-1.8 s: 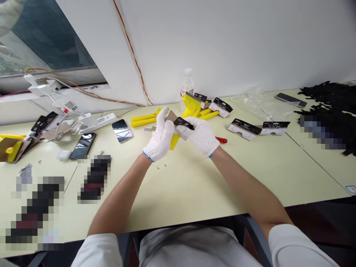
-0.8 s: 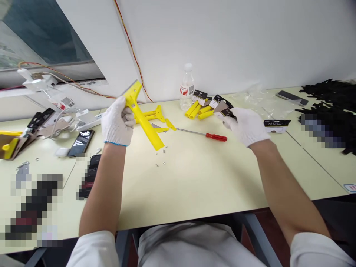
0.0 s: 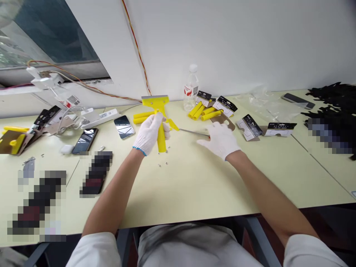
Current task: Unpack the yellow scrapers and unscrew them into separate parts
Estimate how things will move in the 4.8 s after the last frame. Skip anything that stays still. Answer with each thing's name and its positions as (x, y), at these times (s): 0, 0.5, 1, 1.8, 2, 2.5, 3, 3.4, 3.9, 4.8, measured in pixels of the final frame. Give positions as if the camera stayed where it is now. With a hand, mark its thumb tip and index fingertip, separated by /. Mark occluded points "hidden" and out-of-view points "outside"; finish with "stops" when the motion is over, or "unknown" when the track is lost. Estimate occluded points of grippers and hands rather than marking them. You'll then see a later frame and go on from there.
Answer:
yellow scraper with metal blade: (160, 122) (149, 131) (151, 135) (151, 133) (151, 133) (152, 133) (152, 132) (152, 132) (153, 133) (154, 134)
red-handled screwdriver: (205, 135) (205, 127) (185, 141) (185, 141) (186, 143) (185, 145) (185, 147) (185, 144) (187, 146) (189, 146)
left hand: (165, 111)/(164, 122) (156, 129)/(153, 120) (155, 133)/(153, 122) (155, 135)/(153, 123) (154, 136)/(153, 124) (155, 136)/(155, 126) (154, 135)/(156, 125) (155, 135)/(157, 128) (156, 136)/(157, 127) (158, 138)/(158, 129)
right hand: (197, 141)/(204, 133) (206, 134)/(211, 138) (186, 146)/(195, 150) (186, 146)/(196, 150) (188, 144)/(191, 153) (187, 147)/(190, 158) (186, 146)/(190, 160) (186, 148)/(194, 155) (185, 151)/(194, 156) (191, 143)/(195, 159)

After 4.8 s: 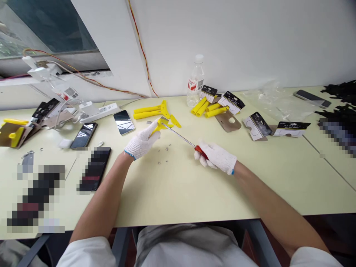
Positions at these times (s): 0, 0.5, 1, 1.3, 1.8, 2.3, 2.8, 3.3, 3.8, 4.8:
right hand: (194, 142)/(198, 158) (190, 148)/(201, 154) (192, 144)/(199, 159) (191, 148)/(199, 156) (193, 143)/(196, 159) (194, 143)/(201, 157) (192, 143)/(200, 157) (193, 144)/(201, 158) (194, 146)/(196, 159) (191, 150)/(201, 155)

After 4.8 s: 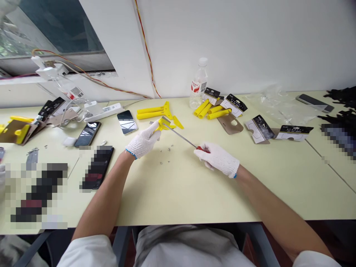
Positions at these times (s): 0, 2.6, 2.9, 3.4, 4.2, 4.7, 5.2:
yellow scraper with metal blade: (157, 130) hidden hidden hidden (152, 140) (129, 127) (147, 133)
red-handled screwdriver: (192, 145) (195, 151) (195, 152) (195, 152) (199, 143) (202, 137) (193, 143)
right hand: (193, 151)/(202, 156) (197, 153)/(205, 164) (197, 153)/(204, 165) (197, 152)/(203, 165) (201, 145)/(209, 157) (203, 140)/(211, 152) (196, 148)/(203, 154)

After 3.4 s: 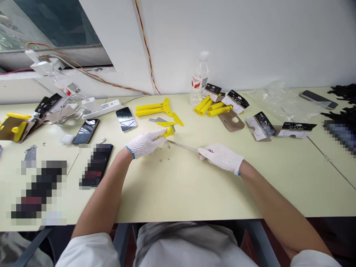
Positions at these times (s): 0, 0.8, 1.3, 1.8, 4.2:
yellow scraper with metal blade: hidden (152, 137) (128, 124) (147, 131) hidden
red-handled screwdriver: (195, 150) (199, 141) (203, 135) (194, 140) (192, 145)
right hand: (197, 150)/(204, 162) (201, 143)/(209, 154) (204, 138)/(211, 150) (196, 146)/(204, 152) (193, 146)/(199, 158)

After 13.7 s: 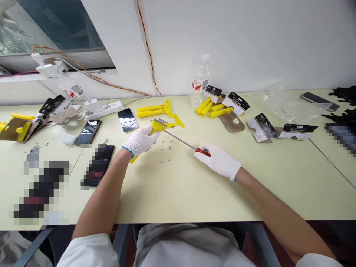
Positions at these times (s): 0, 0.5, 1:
red-handled screwdriver: (192, 148) (199, 144) (201, 142)
left hand: (159, 137)/(153, 141) (155, 135)/(157, 132) (154, 136)/(158, 129)
right hand: (196, 153)/(201, 157) (202, 150)/(207, 154) (205, 146)/(207, 149)

